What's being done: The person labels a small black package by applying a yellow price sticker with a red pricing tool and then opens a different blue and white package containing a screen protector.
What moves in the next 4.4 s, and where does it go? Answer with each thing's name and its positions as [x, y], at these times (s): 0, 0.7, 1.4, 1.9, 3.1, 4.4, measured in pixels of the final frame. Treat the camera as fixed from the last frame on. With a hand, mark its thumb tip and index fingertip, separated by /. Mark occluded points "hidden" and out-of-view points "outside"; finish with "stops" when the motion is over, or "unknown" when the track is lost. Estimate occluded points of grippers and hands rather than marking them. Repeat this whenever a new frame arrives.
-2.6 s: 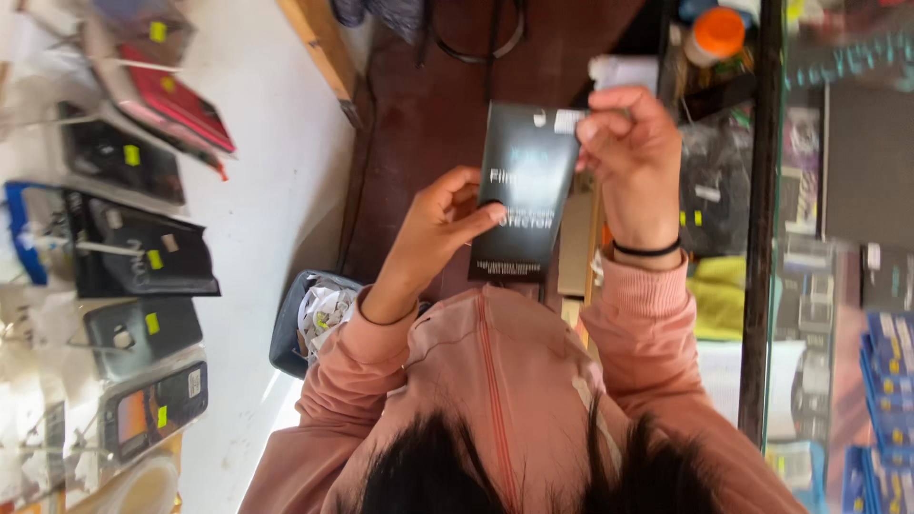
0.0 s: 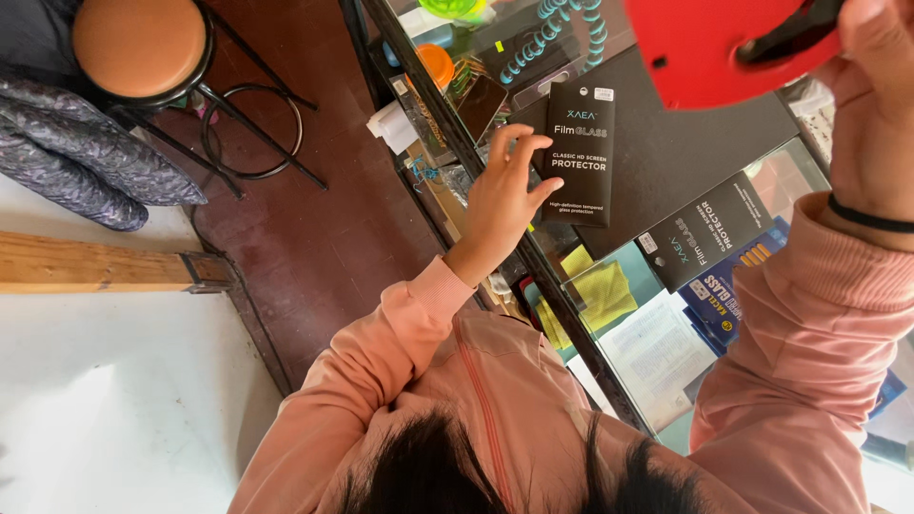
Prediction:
black XAEA screen protector package: [578, 154] [549, 206] stops
red price labeling gun: [735, 46] [440, 284] [289, 387] [285, 381] [314, 360] [302, 379]
left hand: [555, 179]/[548, 149] [375, 265]/[459, 256] [256, 373]/[311, 385] [238, 394]/[275, 360] [270, 369]/[299, 331] [260, 388]/[290, 341]
right hand: outside [510, 251]/[434, 216] [299, 357]/[212, 291] [295, 323]/[289, 327] [338, 306]/[336, 303] [323, 335]/[321, 321]

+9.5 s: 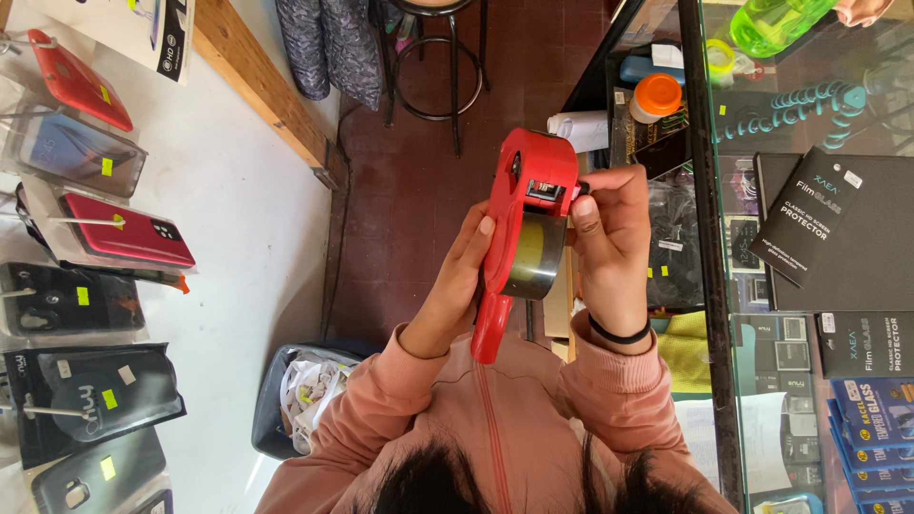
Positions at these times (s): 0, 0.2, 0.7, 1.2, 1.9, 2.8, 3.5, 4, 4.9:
black XAEA screen protector package: [807, 216] [807, 216] [807, 216] [807, 216] [807, 216] [807, 216] [807, 216] [807, 216] [609, 173]
red price labeling gun: [528, 226] [528, 226] [528, 230] [530, 233] [531, 233] [532, 217] [760, 334] outside [763, 271]
left hand: [487, 218]/[511, 207] [490, 218]/[513, 206] [489, 220]/[514, 206] [489, 224]/[514, 210] [492, 222]/[517, 206] [501, 212]/[526, 196] [667, 297]/[678, 289] [776, 242]/[737, 204] [561, 227]/[566, 196]
right hand: [588, 198]/[588, 185] [590, 199]/[596, 185] [595, 200]/[585, 187] [592, 201]/[584, 192] [596, 199]/[585, 191] [525, 321]/[550, 269] [667, 378]/[678, 358] [803, 425]/[811, 404] [678, 314]/[701, 299]

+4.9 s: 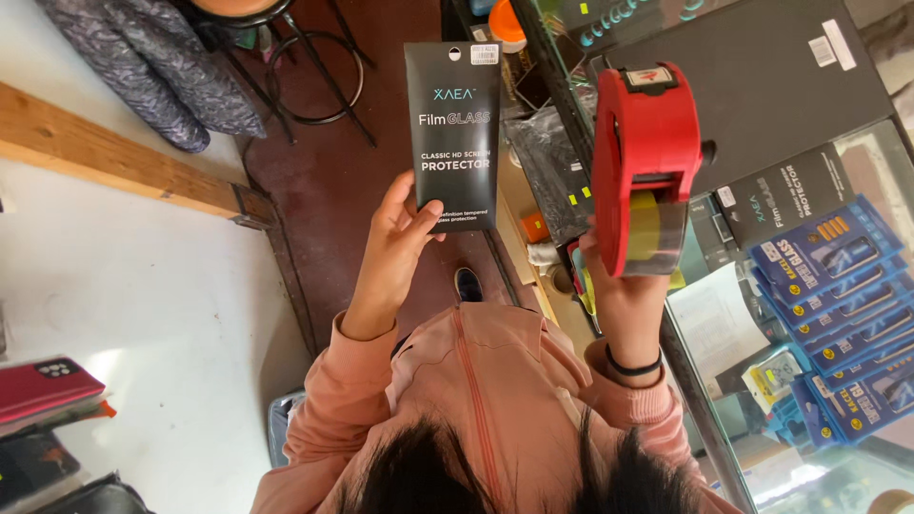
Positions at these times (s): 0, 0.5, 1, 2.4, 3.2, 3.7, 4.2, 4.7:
black XAEA screen protector package: [454, 137] [387, 178] [331, 187] [296, 173] [279, 181] [289, 183] stops
red price labeling gun: [646, 171] [580, 136] [683, 67] [558, 77] [512, 196] [554, 179] [551, 189] [536, 202]
left hand: [442, 205]/[437, 170] [379, 233]/[374, 198] [336, 245]/[332, 213] [331, 237]/[316, 206] [275, 229]/[316, 193] [278, 228]/[333, 199] [275, 230]/[335, 200] [279, 227]/[340, 195]
right hand: [586, 243]/[600, 220] [540, 214]/[544, 191] [572, 166]/[553, 142] [549, 175]/[512, 179] [469, 250]/[455, 243] [524, 244]/[476, 242] [515, 257]/[486, 255] [491, 262]/[472, 254]

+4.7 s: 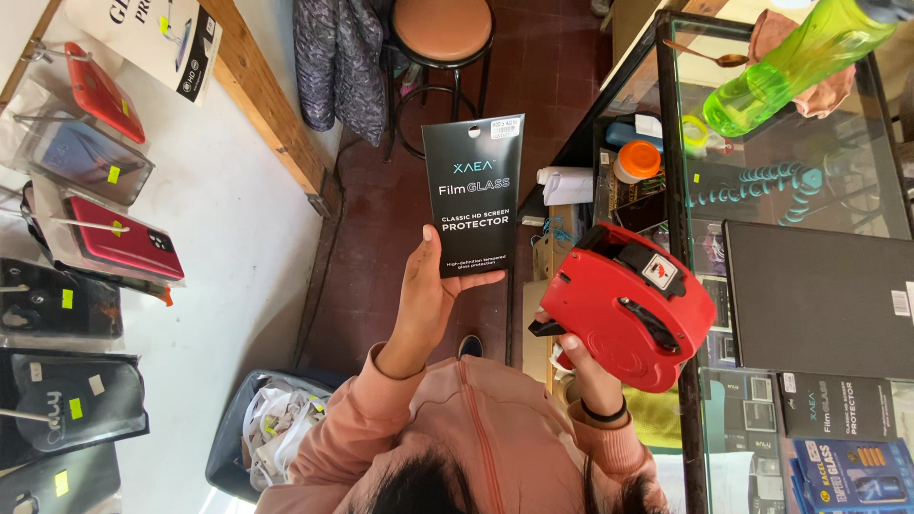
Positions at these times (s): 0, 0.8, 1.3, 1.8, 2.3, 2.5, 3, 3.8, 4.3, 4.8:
black XAEA screen protector package: [474, 198] [494, 186] [491, 175] [516, 174] [548, 181] [575, 213] [683, 263] [746, 256] [732, 266] [732, 266]
red price labeling gun: [627, 307] [641, 297] [621, 320] [564, 300] [640, 327] [676, 334] [840, 433] outside outside outside
left hand: [425, 224]/[478, 224] [452, 221]/[491, 203] [448, 211]/[494, 203] [485, 237]/[509, 220] [500, 208]/[523, 203] [528, 232]/[544, 237] [647, 275]/[659, 253] [686, 308]/[727, 230] [699, 312]/[729, 230] [735, 379]/[754, 376]
right hand: [567, 337]/[547, 323] [574, 322]/[568, 314] [549, 333]/[560, 332] [536, 343]/[559, 303] [588, 349]/[597, 335] [617, 349]/[618, 342] [759, 417]/[740, 415] [805, 476]/[784, 470] [726, 509]/[704, 499] outside

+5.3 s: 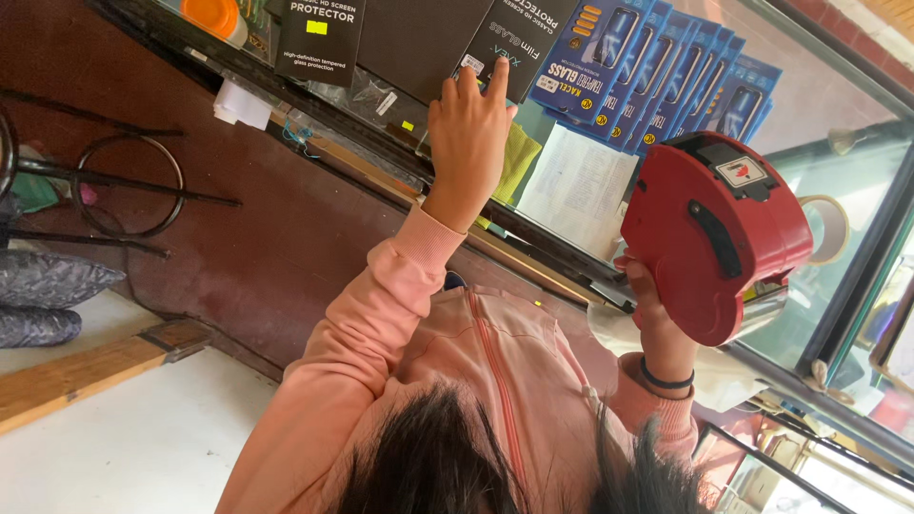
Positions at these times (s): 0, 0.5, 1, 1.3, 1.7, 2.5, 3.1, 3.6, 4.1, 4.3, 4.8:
red price labeling gun: [711, 236] [689, 211] [677, 185] [661, 179] [628, 169] [557, 225] [466, 266] [499, 244] [496, 244] [478, 256] [476, 273]
black XAEA screen protector package: [514, 39] [517, 50] [472, 118] [443, 181] [398, 277] [328, 298] [309, 311] [322, 301] [316, 286] [323, 294] [318, 294]
left hand: [511, 106]/[500, 61] [507, 106]/[503, 94] [426, 176]/[426, 154] [369, 197]/[336, 171] [325, 242]/[323, 219] [244, 308]/[252, 287] [240, 332]/[242, 306] [245, 309]/[238, 292] [281, 303]/[268, 266] [293, 312]/[286, 277] [291, 317]/[305, 290]
right hand: [636, 260]/[629, 260] [628, 253]/[650, 231] [628, 235]/[639, 223] [615, 235]/[632, 213] [587, 235]/[597, 207] [532, 283]/[534, 276] [480, 308]/[484, 293] [505, 307]/[496, 323] [498, 303]/[489, 305] [485, 300]/[481, 273] [484, 319]/[487, 305]

